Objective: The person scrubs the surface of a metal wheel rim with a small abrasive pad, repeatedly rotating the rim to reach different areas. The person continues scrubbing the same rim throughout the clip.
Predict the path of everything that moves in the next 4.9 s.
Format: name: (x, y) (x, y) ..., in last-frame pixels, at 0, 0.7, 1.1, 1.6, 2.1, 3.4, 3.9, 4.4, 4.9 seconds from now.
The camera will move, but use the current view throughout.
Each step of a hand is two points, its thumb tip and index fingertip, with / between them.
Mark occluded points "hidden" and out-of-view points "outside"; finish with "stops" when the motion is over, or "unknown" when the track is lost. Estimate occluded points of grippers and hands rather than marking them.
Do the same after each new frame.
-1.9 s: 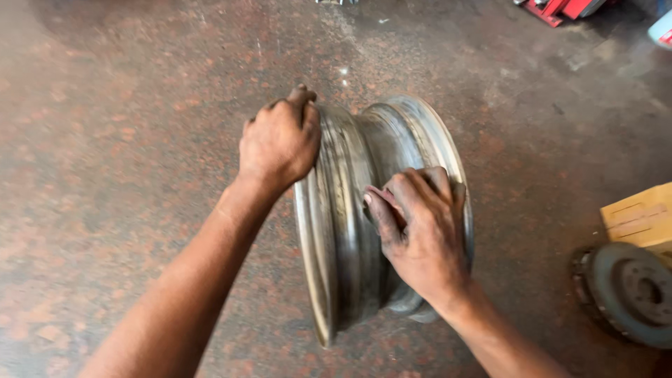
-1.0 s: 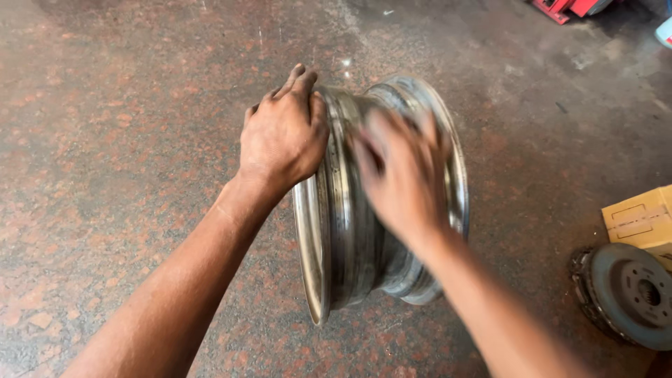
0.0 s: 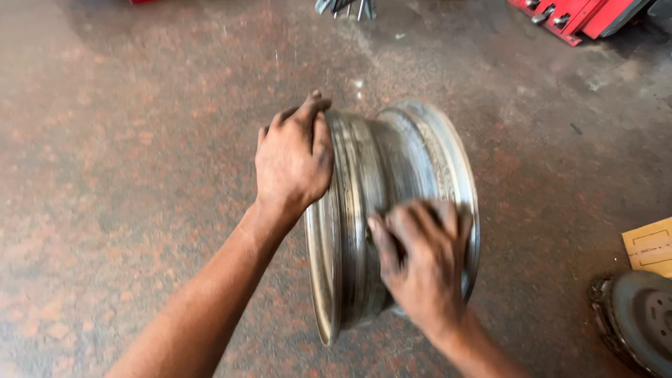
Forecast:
small reddish abrasive pad: (385, 229) (389, 219) (385, 220) (395, 209) (373, 145) (385, 216) (376, 159) (383, 156) (392, 198)
left hand: (322, 121)/(326, 105) (323, 128)/(328, 112) (324, 129)/(328, 113) (326, 131)/(329, 115) (323, 131)/(325, 118) (328, 139)/(325, 113) stops
right hand: (371, 198)/(384, 200) (369, 184)/(378, 185) (367, 188)/(376, 183) (375, 190)/(387, 185) (369, 162)/(373, 151) (367, 180)/(373, 172) (366, 169)/(372, 159) (368, 163)/(378, 159) (373, 179)/(382, 173)

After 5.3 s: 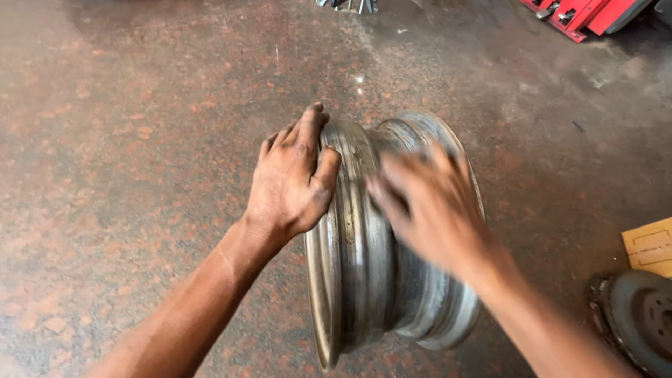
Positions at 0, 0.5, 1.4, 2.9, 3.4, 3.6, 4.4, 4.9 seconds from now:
small reddish abrasive pad: (391, 191) (360, 132) (381, 214) (386, 234) (384, 229) (383, 226) (380, 191) (379, 192)
left hand: (324, 152)/(311, 110) (327, 164)/(311, 114) (327, 164)/(309, 114) (328, 153)/(310, 113) (324, 149)/(312, 117) (328, 154)/(308, 106) (327, 168)/(311, 113) (327, 178)/(310, 117)
right hand: (371, 176)/(375, 162) (358, 151)/(366, 147) (361, 188)/(368, 176) (367, 208)/(374, 191) (364, 200)/(372, 184) (364, 205)/(371, 189) (359, 171)/(367, 162) (364, 185)/(369, 170)

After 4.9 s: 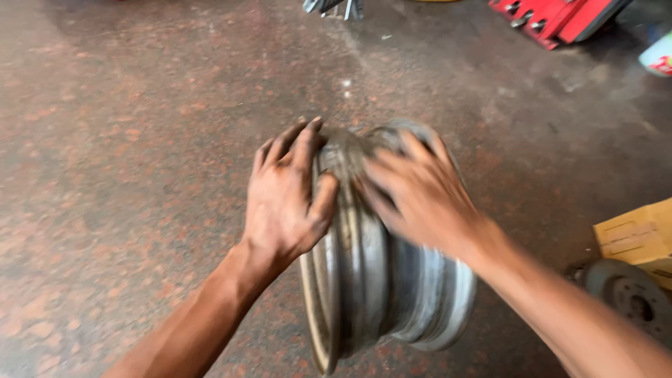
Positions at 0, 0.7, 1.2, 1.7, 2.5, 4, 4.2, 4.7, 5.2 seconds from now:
small reddish abrasive pad: (377, 192) (379, 213) (371, 159) (377, 183) (388, 126) (377, 150) (387, 145) (379, 148) (384, 158)
left hand: (328, 178)/(311, 119) (327, 180)/(307, 118) (327, 180)/(311, 127) (327, 171)/(313, 123) (320, 154)/(315, 120) (326, 139)/(323, 115) (350, 144)/(349, 139) (357, 145)/(355, 145) (362, 149)/(358, 138)
right hand: (363, 185)/(367, 170) (361, 197)/(363, 179) (365, 177)/(371, 170) (361, 182)/(368, 176) (374, 125)/(374, 131) (375, 136)/(373, 134) (387, 133)/(383, 127) (382, 161)/(376, 122) (389, 137)/(384, 117)

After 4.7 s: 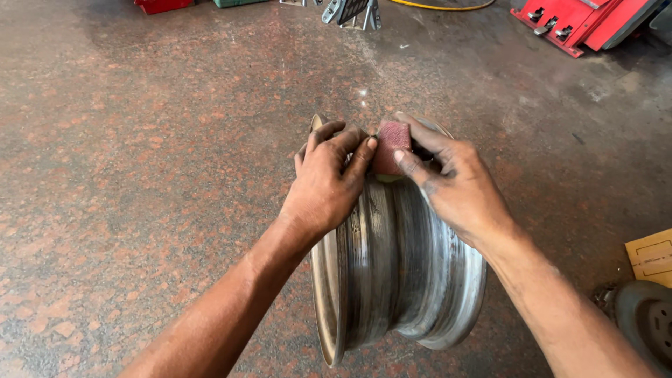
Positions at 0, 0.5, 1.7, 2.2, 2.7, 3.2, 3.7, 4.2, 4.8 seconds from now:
small reddish abrasive pad: (392, 149) (397, 159) (388, 173) (377, 133) (383, 146) (390, 211) (377, 160) (382, 159) (382, 144)
left hand: (371, 146)/(369, 147) (376, 150)/(372, 141) (336, 136)/(321, 110) (337, 149)/(329, 116) (336, 148)/(327, 117) (333, 135)/(327, 112) stops
right hand: (395, 161)/(389, 124) (402, 138)/(397, 119) (371, 169)/(384, 161) (368, 154)/(376, 142) (371, 158)/(376, 149) (377, 187)/(385, 185) (367, 171)/(374, 167) (373, 176)/(382, 172) (373, 155)/(378, 152)

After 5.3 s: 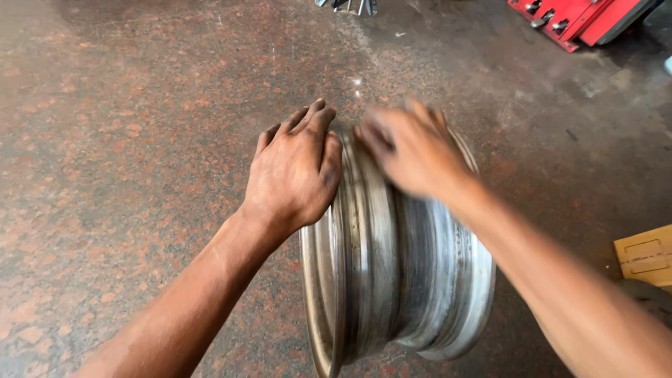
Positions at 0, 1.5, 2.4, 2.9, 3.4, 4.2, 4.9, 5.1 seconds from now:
silver metal wheel rim: (392, 246) (392, 235) (388, 236) (393, 243) (390, 232) (392, 240) stops
small reddish abrasive pad: (376, 134) (369, 159) (379, 214) (360, 123) (373, 188) (402, 228) (389, 183) (409, 230)
left hand: (329, 139)/(323, 109) (322, 140)/(319, 108) (322, 136)/(319, 104) (325, 141)/(322, 111) (322, 136)/(314, 97) (320, 129)/(315, 101) stops
right hand: (367, 149)/(367, 132) (354, 170)/(360, 156) (361, 184)/(367, 178) (354, 154)/(367, 123) (349, 161)/(352, 149) (382, 200)/(391, 192) (370, 185)/(381, 163) (404, 228)/(407, 202)

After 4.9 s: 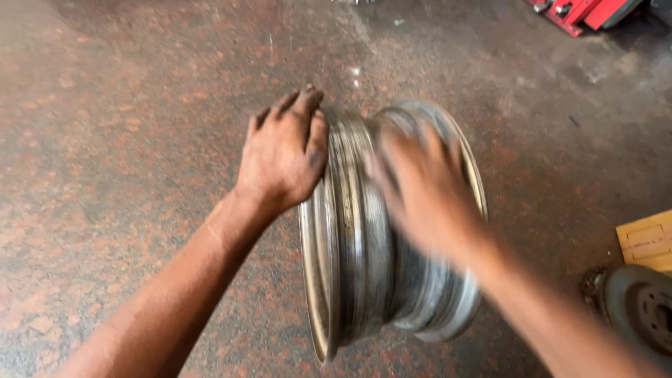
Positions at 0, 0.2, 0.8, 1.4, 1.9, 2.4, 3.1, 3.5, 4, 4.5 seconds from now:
small reddish abrasive pad: (384, 170) (405, 215) (389, 195) (375, 144) (379, 198) (376, 171) (371, 134) (369, 171) (366, 215) (354, 130)
left hand: (316, 116)/(312, 92) (315, 114)/(313, 90) (313, 117)/(312, 93) (311, 117)/(311, 91) (312, 117)/(311, 95) (313, 112)/(311, 90) (312, 109)/(306, 87) (311, 110)/(306, 88) (307, 98)/(306, 83) (310, 99)/(309, 88)
right hand: (366, 172)/(376, 151) (400, 213)/(402, 188) (381, 217)/(386, 183) (385, 206)/(374, 185) (377, 212)/(366, 189) (379, 179)/(374, 163) (387, 203)/(379, 180) (382, 187)/(369, 170) (372, 222)/(359, 197) (369, 181)/(356, 162)

